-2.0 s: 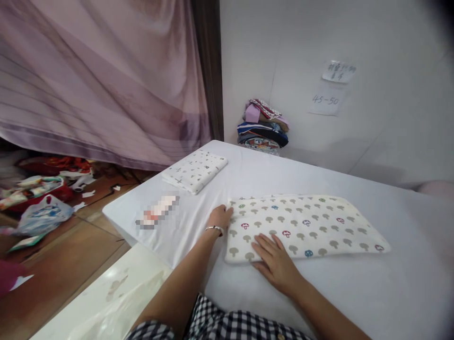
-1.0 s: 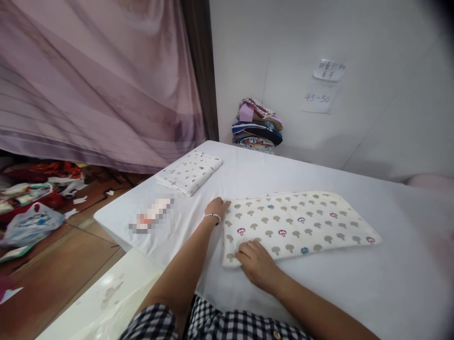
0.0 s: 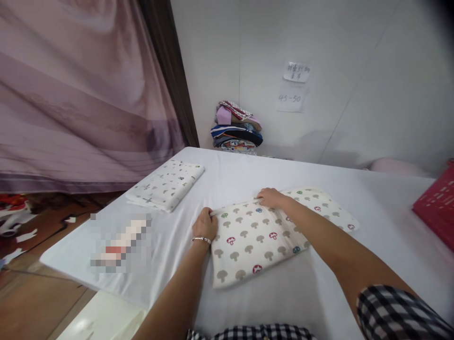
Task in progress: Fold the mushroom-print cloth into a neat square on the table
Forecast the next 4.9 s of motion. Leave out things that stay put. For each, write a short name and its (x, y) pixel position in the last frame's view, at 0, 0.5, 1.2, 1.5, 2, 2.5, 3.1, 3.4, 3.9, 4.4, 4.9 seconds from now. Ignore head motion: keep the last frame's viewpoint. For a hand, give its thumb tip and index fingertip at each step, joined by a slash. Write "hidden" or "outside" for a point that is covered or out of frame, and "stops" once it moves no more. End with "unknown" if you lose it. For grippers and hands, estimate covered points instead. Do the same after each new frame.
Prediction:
white mushroom-print cloth: (279, 232) (278, 231) (276, 232) (276, 232) (276, 232) (276, 232) (276, 232) (276, 232) (276, 232) (277, 237) (281, 251)
left hand: (212, 216)/(213, 214) (212, 216)/(212, 215) (215, 214)/(220, 204) (241, 224)/(238, 210) (240, 224)/(237, 210) unknown
right hand: (261, 203)/(257, 200) (260, 199)/(258, 199) (250, 220)/(249, 207) (263, 213)/(261, 201) (293, 196)/(294, 188) (311, 202)/(310, 196) (302, 234)/(299, 221) (298, 242)/(296, 228) (249, 294)/(243, 262) (248, 286)/(242, 259) (259, 296)/(256, 266)

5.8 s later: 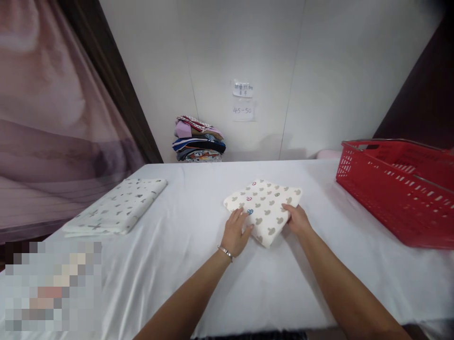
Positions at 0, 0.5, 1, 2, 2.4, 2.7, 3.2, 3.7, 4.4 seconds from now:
white mushroom-print cloth: (262, 209) (264, 205) (254, 205) (233, 217) (234, 217) (231, 213) (230, 213) (231, 213) (234, 215)
left hand: (251, 226)/(250, 215) (274, 252)/(269, 222) (227, 232)/(236, 218) (194, 223)/(195, 217) (214, 231)/(219, 222) (263, 231)/(257, 224) (254, 229)/(256, 227) (259, 230)/(258, 227) (251, 266)/(258, 243)
right hand: (282, 205)/(284, 198) (290, 204)/(298, 199) (287, 211)/(286, 211) (241, 267)/(233, 248) (274, 208)/(272, 205) (272, 207)/(273, 208) (270, 204)/(271, 200) (269, 199)/(269, 201) (268, 205)/(266, 198)

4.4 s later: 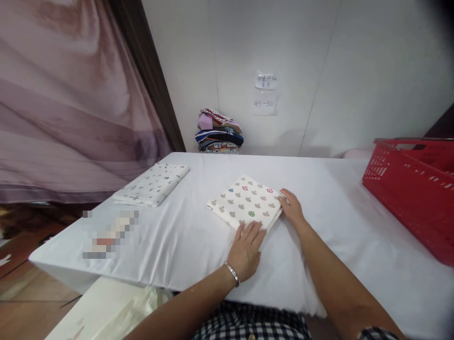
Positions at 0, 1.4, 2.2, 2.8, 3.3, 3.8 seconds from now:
white mushroom-print cloth: (246, 204) (242, 212) (239, 210) (232, 192) (237, 211) (240, 215)
left hand: (257, 250)/(266, 231) (223, 225)/(220, 222) (217, 210)/(224, 210) (208, 197)/(205, 192) (226, 170)/(221, 172) (220, 199)/(218, 194)
right hand: (280, 199)/(278, 192) (279, 234)/(271, 216) (275, 222)/(266, 206) (264, 190)/(251, 175) (262, 185)/(260, 178) (251, 190)/(255, 193)

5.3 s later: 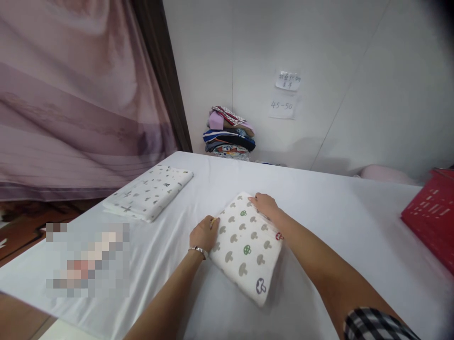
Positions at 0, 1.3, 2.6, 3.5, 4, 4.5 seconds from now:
white mushroom-print cloth: (245, 246) (246, 246) hidden (240, 219) stops

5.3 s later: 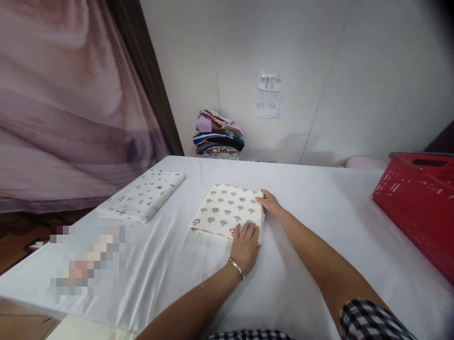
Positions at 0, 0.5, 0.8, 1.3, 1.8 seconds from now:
white mushroom-print cloth: (229, 212) (232, 211) (235, 211) (238, 219) (236, 218)
left hand: (257, 243)/(261, 228) (238, 247)/(250, 236) (228, 251)/(241, 237) (221, 261)/(236, 244) (209, 255)/(209, 231)
right hand: (257, 198)/(260, 190) (266, 210)/(266, 207) (267, 212)/(268, 205) (268, 225)/(267, 214) (222, 245)/(217, 229)

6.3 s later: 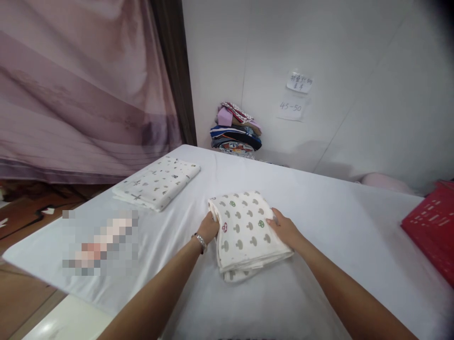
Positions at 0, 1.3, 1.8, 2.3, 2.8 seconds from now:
white mushroom-print cloth: (246, 231) (247, 236) (251, 237) (250, 240) (251, 242)
left hand: (225, 222)/(221, 214) (240, 262)/(233, 251) (219, 221)/(214, 217) (218, 211)/(219, 208) (216, 212)/(217, 208)
right hand: (269, 219)/(273, 209) (278, 234)/(279, 225) (264, 209)/(265, 203) (254, 193)/(256, 197) (256, 195)/(257, 199)

